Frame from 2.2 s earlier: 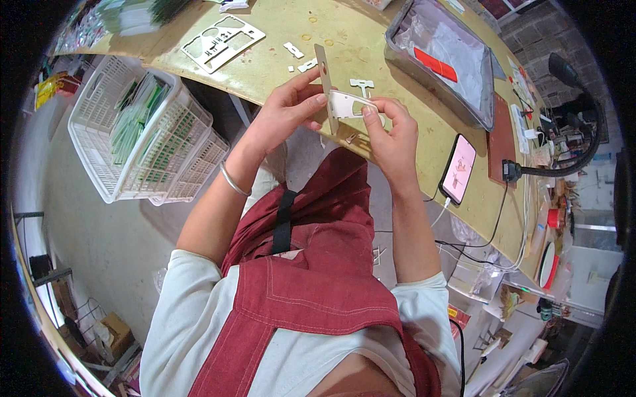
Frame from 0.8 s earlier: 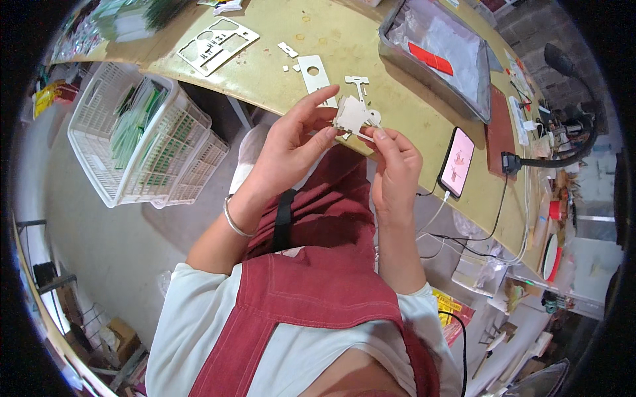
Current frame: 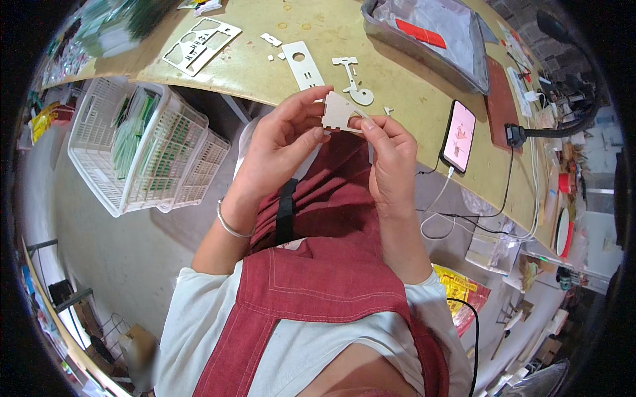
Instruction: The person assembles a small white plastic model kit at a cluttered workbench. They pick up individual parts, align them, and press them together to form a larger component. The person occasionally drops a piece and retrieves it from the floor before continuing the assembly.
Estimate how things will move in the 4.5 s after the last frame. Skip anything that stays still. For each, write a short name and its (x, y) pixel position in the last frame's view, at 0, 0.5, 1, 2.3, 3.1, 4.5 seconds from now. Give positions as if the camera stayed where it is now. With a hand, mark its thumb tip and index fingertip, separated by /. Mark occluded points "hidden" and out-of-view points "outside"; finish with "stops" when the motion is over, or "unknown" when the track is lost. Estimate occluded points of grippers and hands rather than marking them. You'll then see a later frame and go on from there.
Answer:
white triangular two-layer bracket assembly: (343, 113) (337, 112) (334, 110) (328, 109) (336, 108) (337, 106)
left hand: (324, 130)/(328, 89) (317, 115)/(320, 87) (314, 114)/(317, 87) (310, 113)/(312, 93) (318, 113)/(318, 94) (318, 112)/(320, 87)
right hand: (365, 123)/(354, 119) (358, 119)/(352, 115) (353, 117)/(353, 109) (344, 114)/(345, 90) (328, 127)/(335, 94) (335, 122)/(337, 94)

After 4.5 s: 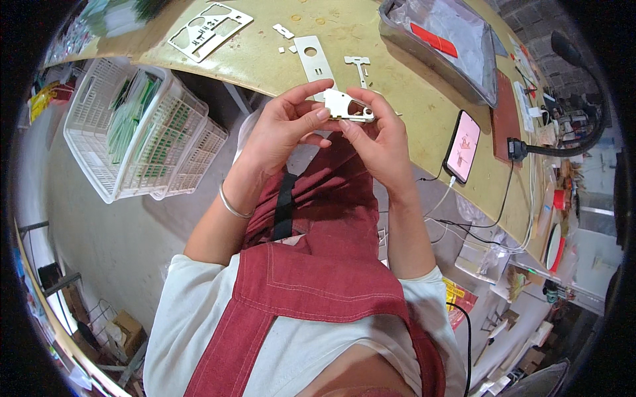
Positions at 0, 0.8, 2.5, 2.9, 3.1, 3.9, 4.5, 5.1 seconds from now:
left hand: (328, 110)/(331, 85) (328, 111)/(331, 94) (335, 111)/(335, 97) (333, 114)/(333, 98) (332, 113)/(332, 99) (333, 116)/(333, 112) (341, 121)/(339, 118) (343, 128)/(338, 125)

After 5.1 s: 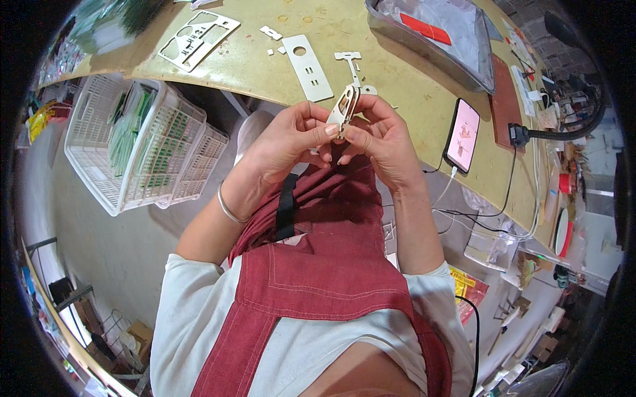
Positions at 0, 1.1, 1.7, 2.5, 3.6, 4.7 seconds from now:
white triangular two-layer bracket assembly: (344, 110) (343, 109) (347, 101) (349, 100) (338, 81) (319, 87)
left hand: (338, 126)/(333, 123) (335, 126)/(334, 121) (331, 107)/(329, 93) (328, 108)/(335, 104) (324, 92)/(311, 83) (306, 100)/(295, 101)
right hand: (346, 129)/(345, 102) (344, 129)/(348, 105) (349, 122)/(351, 90) (337, 120)/(345, 93) (348, 100)/(339, 77) (323, 100)/(316, 91)

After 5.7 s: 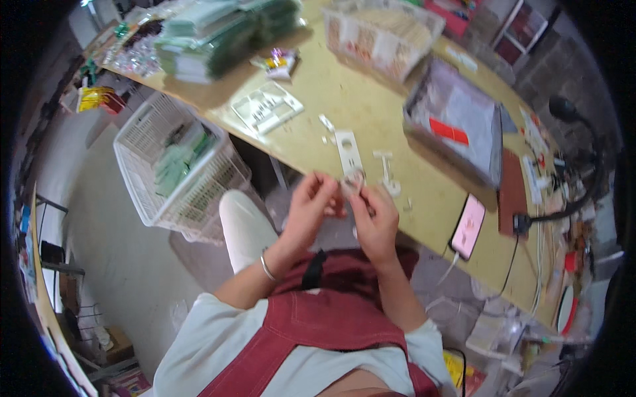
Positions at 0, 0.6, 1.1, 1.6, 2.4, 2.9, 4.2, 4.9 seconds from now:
white rectangular base plate with round hole and slots: (349, 155) (349, 155) (349, 155) (349, 155) (349, 155) (349, 155) (364, 166) (363, 165)
white triangular two-layer bracket assembly: (352, 183) (344, 184) (344, 175) (343, 184) (357, 199) (374, 228) (400, 196) (378, 178)
small white notched connector strip: (335, 140) (335, 140) (335, 140) (335, 140) (335, 140) (335, 140) (354, 144) (356, 144)
left hand: (331, 180)/(333, 186) (328, 182)/(335, 189) (330, 178)/(347, 185) (336, 189)/(353, 191) (342, 190)/(345, 197) (361, 208)/(357, 210) (354, 194)/(354, 156) (355, 193)/(351, 153)
right hand: (355, 196)/(355, 191) (352, 197)/(352, 192) (349, 196)/(354, 185) (343, 201)/(353, 188) (362, 212)/(377, 187) (375, 241)/(377, 216) (417, 203)/(409, 194) (376, 185)/(383, 167)

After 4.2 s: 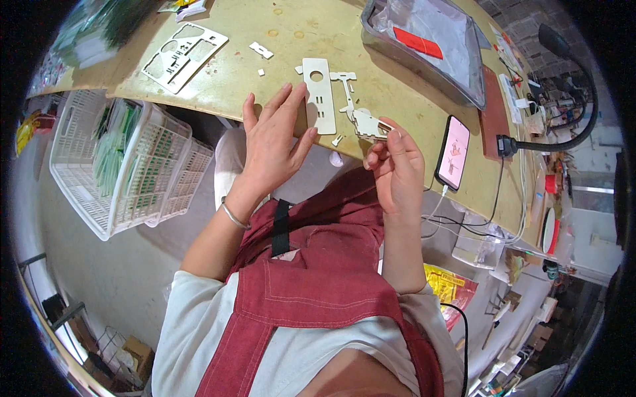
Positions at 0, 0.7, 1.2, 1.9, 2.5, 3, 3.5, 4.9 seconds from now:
white triangular two-layer bracket assembly: (371, 125) (340, 108) (335, 103) (332, 102) stops
right hand: (395, 133)/(382, 121) (338, 118)/(344, 94) (338, 112)/(339, 90) (338, 112)/(335, 88) (334, 114)/(335, 89) stops

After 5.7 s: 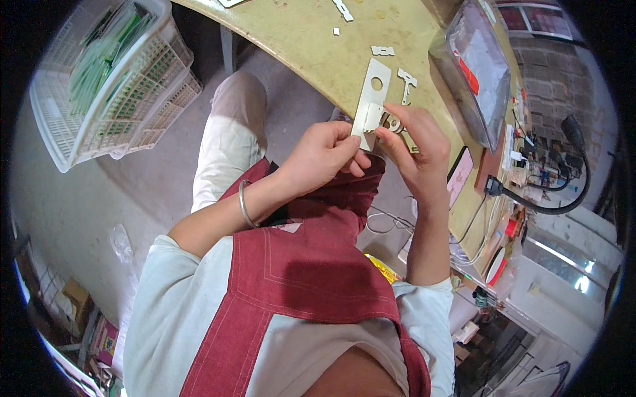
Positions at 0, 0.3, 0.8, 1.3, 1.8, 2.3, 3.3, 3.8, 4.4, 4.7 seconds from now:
white rectangular base plate with round hole and slots: (371, 103) (372, 103) (374, 99) (370, 112) (370, 113) (369, 115) (378, 100) (366, 102) (345, 99) (340, 101)
white triangular two-layer bracket assembly: (382, 119) (381, 120) (385, 116) (378, 130) (376, 134) (375, 138) (385, 138) (372, 133) (360, 154) (356, 159)
left hand: (357, 140)/(365, 146) (359, 141)/(365, 147) (364, 138)/(368, 148) (350, 152)/(357, 156) (356, 146)/(368, 148) (354, 150)/(361, 152) (360, 145)/(356, 135) (365, 183)/(367, 103) (374, 210)/(354, 104) (365, 210)/(354, 104)
right hand: (381, 133)/(389, 107) (379, 133)/(390, 108) (383, 130)/(395, 105) (374, 148)/(388, 121) (371, 152)/(386, 123) (369, 154)/(383, 123) (371, 150)/(396, 124) (367, 168)/(373, 147) (363, 172)/(380, 141) (381, 198)/(396, 159)

